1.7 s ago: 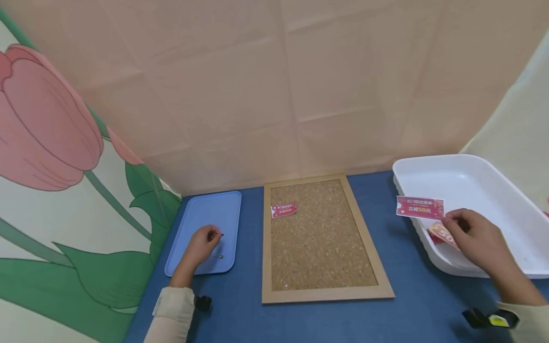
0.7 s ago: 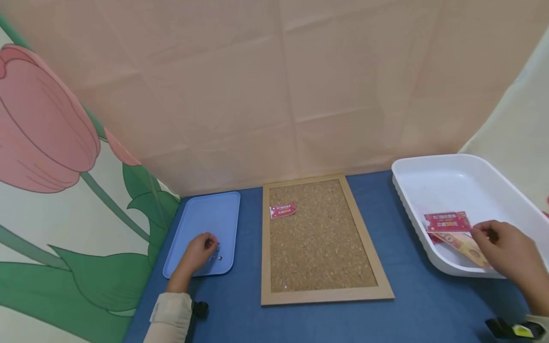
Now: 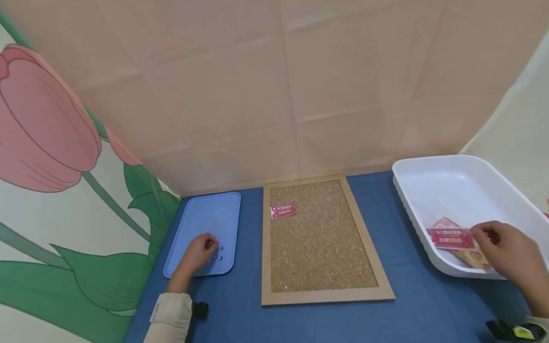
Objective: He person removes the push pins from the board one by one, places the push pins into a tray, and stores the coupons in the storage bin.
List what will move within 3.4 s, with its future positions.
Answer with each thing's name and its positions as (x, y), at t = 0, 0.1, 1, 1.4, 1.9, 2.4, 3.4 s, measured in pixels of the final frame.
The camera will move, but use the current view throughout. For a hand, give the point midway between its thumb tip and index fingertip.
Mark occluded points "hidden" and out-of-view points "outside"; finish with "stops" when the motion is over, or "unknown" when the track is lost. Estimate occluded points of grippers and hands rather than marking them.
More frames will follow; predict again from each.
pink coupon: (451, 238) (453, 250) stops
left hand: (227, 245) (227, 245) (245, 231) (257, 225) (274, 220) (280, 215) (282, 211)
right hand: (486, 231) (485, 230) (421, 217) (380, 219) (344, 218) (328, 213) (312, 211)

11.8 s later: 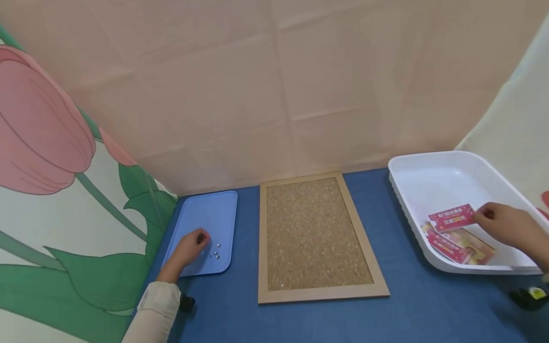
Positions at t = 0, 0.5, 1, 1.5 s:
small metal push pin: (208, 240) (211, 247) (213, 251) (213, 251)

